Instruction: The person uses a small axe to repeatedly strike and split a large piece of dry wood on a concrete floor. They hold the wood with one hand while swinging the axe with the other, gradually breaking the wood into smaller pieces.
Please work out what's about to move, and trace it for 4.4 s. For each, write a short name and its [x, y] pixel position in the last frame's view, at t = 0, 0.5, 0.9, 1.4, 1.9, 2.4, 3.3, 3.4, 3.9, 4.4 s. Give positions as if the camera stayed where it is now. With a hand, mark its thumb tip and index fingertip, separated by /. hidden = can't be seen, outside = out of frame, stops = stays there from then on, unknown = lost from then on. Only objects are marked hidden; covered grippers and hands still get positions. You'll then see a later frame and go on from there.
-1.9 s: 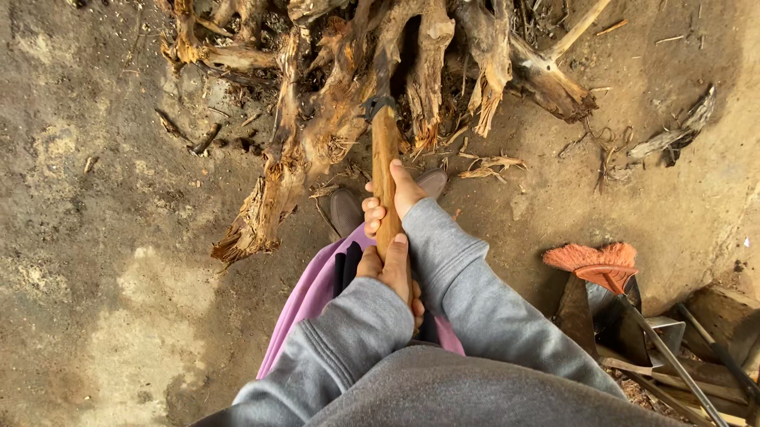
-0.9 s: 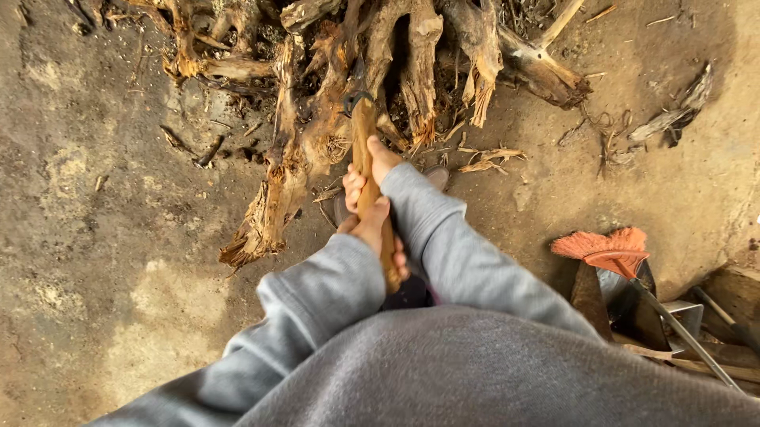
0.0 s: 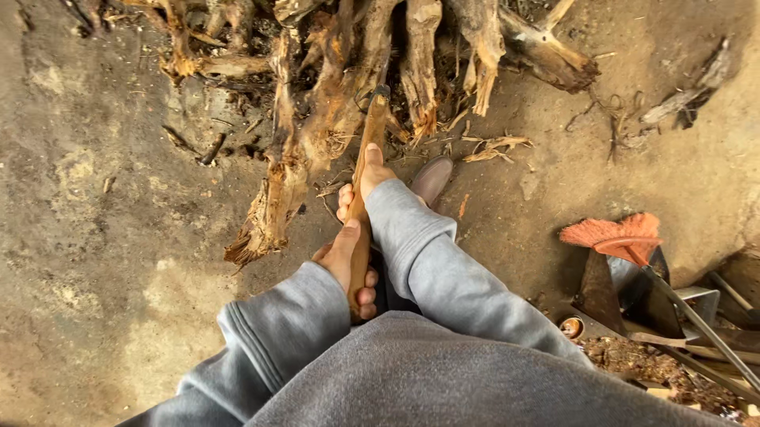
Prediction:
small wooden-handled axe: [366, 166] [383, 155] [378, 146] [387, 156] [359, 150] [374, 157] [386, 154] [390, 127] [416, 140] [369, 158]
left hand: [351, 221]/[367, 248] [405, 191]/[419, 216] [391, 186]/[406, 211] [407, 196]/[420, 217] [349, 183]/[372, 219] [372, 190]/[395, 220] [399, 200]/[416, 223] [397, 179]/[412, 207] [445, 213]/[432, 218] [364, 195]/[378, 227]
right hand: [378, 149]/[352, 179] [398, 126]/[371, 155] [392, 121]/[364, 151] [396, 132]/[373, 165] [377, 128]/[349, 164] [386, 132]/[364, 166] [396, 129]/[377, 162] [401, 96]/[373, 122] [418, 103]/[401, 132] [379, 128]/[362, 162]

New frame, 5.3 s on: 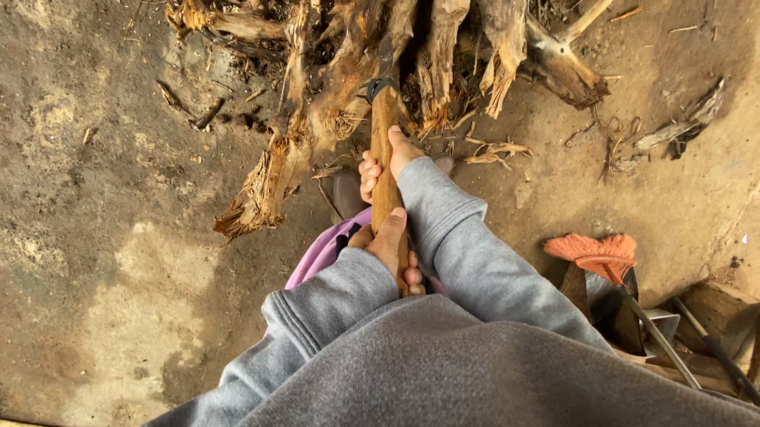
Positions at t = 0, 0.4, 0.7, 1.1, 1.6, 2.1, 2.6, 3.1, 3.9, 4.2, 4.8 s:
small wooden-handled axe: [384, 157] [380, 141] [404, 139] [398, 137] [421, 184] [434, 89] [427, 139] [421, 122] [412, 78] [419, 95] [423, 121]
left hand: [397, 208]/[398, 232] [396, 183]/[402, 210] [392, 191]/[401, 219] [399, 178]/[404, 210] [424, 223]/[426, 247] [437, 121]/[455, 142] [422, 186]/[441, 208] [411, 171]/[423, 195] [403, 111]/[425, 132] [416, 117]/[434, 141] [425, 151]/[433, 174]
right hand: [395, 127]/[368, 157] [388, 111]/[365, 143] [412, 115]/[386, 147] [407, 110]/[385, 142] [428, 160]/[407, 186] [428, 90]/[423, 108] [427, 142]/[423, 147] [415, 122]/[414, 130] [398, 67]/[407, 79] [415, 80]/[416, 100] [426, 107]/[420, 118]

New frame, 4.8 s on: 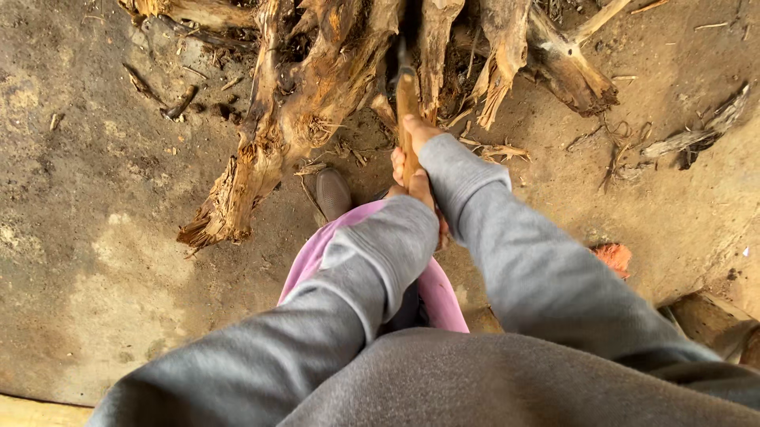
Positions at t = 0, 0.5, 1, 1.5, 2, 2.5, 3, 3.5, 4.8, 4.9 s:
small wooden-handled axe: [408, 130] [418, 158] [414, 148] [421, 105] [417, 124] [407, 150] [454, 129] [438, 121] [463, 92] [435, 64]
left hand: [409, 165]/[417, 189] [421, 206]/[426, 224] [411, 193]/[422, 215] [419, 152]/[435, 179] [410, 169]/[423, 201] [404, 191]/[418, 226] [506, 179]/[502, 193] [472, 168]/[467, 189] [500, 169]/[485, 185] [468, 137]/[453, 160]
right hand: [412, 115]/[407, 125] [417, 148]/[416, 147] [410, 139]/[411, 145] [425, 95]/[426, 96] [420, 112]/[416, 112] [418, 144]/[413, 145] [458, 105]/[437, 122] [445, 97]/[426, 115] [471, 59]/[444, 91] [454, 34]/[416, 68]

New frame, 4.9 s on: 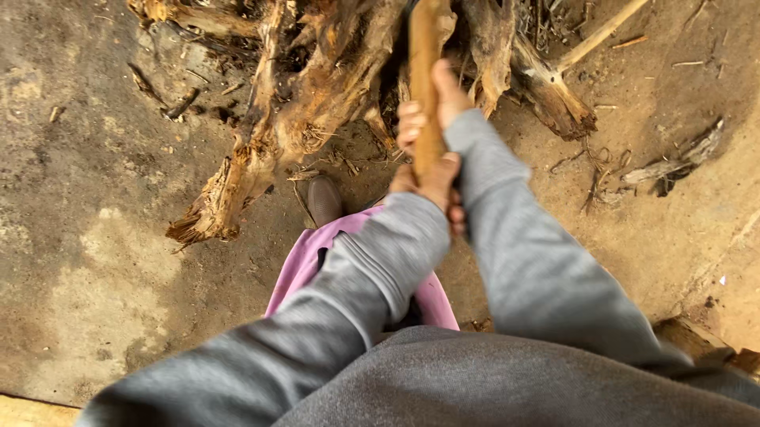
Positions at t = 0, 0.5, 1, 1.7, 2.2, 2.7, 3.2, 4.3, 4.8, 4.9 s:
small wooden-handled axe: [425, 85] [399, 103] [407, 114] [374, 72] [379, 60] [404, 77] [380, 54] [404, 99] [388, 66] [406, 53]
left hand: [451, 154]/[437, 175] [428, 165]/[415, 185] [437, 166]/[423, 189] [371, 98]/[389, 113] [392, 87]/[397, 112] [420, 98]/[430, 122] [379, 72]/[399, 92] [416, 149]/[416, 169] [413, 86]/[414, 107] [431, 57]/[435, 81]
right hand: [445, 59]/[409, 88] [418, 81]/[377, 117] [422, 87]/[398, 109] [378, 40]/[357, 72] [397, 33]/[369, 53] [419, 45]/[392, 67] [379, 6]/[368, 52] [421, 86]/[389, 116] [409, 33]/[388, 80] [423, 11]/[400, 60]

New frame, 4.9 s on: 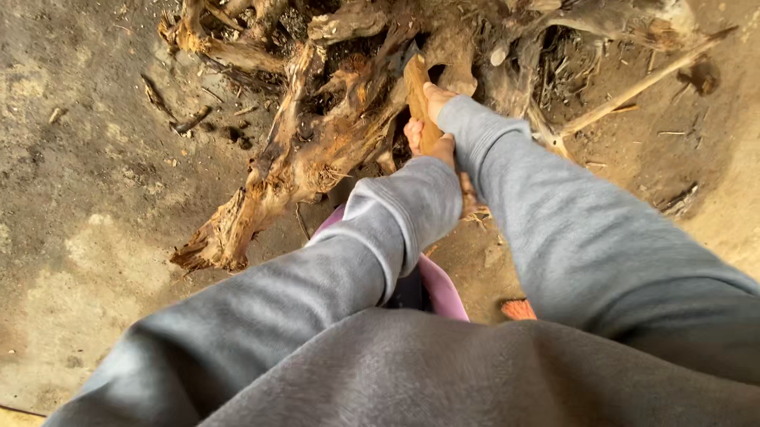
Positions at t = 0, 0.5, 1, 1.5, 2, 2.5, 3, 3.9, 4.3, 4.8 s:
small wooden-handled axe: [424, 113] [389, 162] [399, 154] [417, 149] [427, 115] [420, 129] [443, 135] [436, 135] [426, 123] [423, 133]
left hand: [450, 126]/[449, 144] [392, 234]/[373, 227] [405, 199]/[408, 219] [435, 199]/[429, 219] [436, 133]/[456, 160] [439, 132]/[459, 155] [465, 167]/[469, 187] [469, 165]/[490, 191] [441, 150]/[468, 180] [454, 167]/[473, 188]
right hand: [443, 74]/[417, 114] [412, 154]/[377, 178] [407, 130]/[385, 162] [425, 132]/[402, 160] [417, 87]/[409, 121] [413, 103]/[406, 135] [442, 117]/[432, 150] [423, 111]/[418, 148] [410, 104]/[407, 133] [414, 118]/[407, 134]

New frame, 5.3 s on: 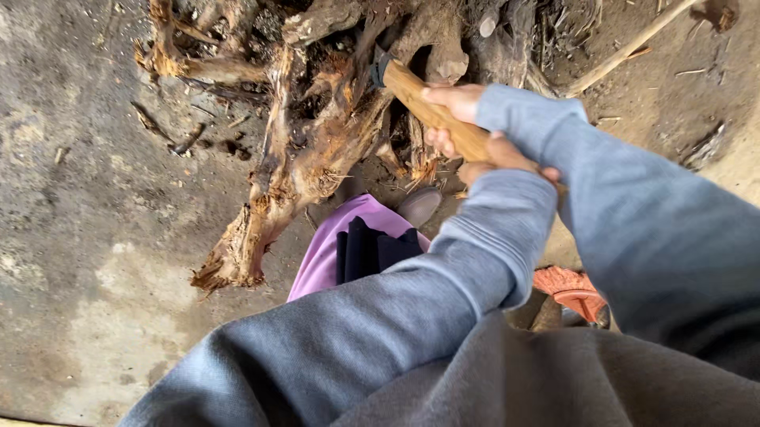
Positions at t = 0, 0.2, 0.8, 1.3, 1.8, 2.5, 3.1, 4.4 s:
small wooden-handled axe: [439, 115] [425, 98] [411, 95] [430, 79] [432, 67] [439, 76] [472, 92] [433, 194]
left hand: [493, 129]/[501, 166] [455, 128]/[478, 154] [432, 107]/[471, 136] [493, 92]/[490, 129] [463, 67]/[489, 91] [482, 93]/[504, 115] [550, 119]/[554, 146] [502, 238]/[493, 245]
right hand: [421, 96]/[419, 103] [414, 83]/[411, 83] [388, 76]/[390, 101] [396, 60]/[398, 95] [404, 49]/[402, 97] [431, 60]/[429, 97] [457, 98]/[450, 78] [425, 191]/[425, 187]

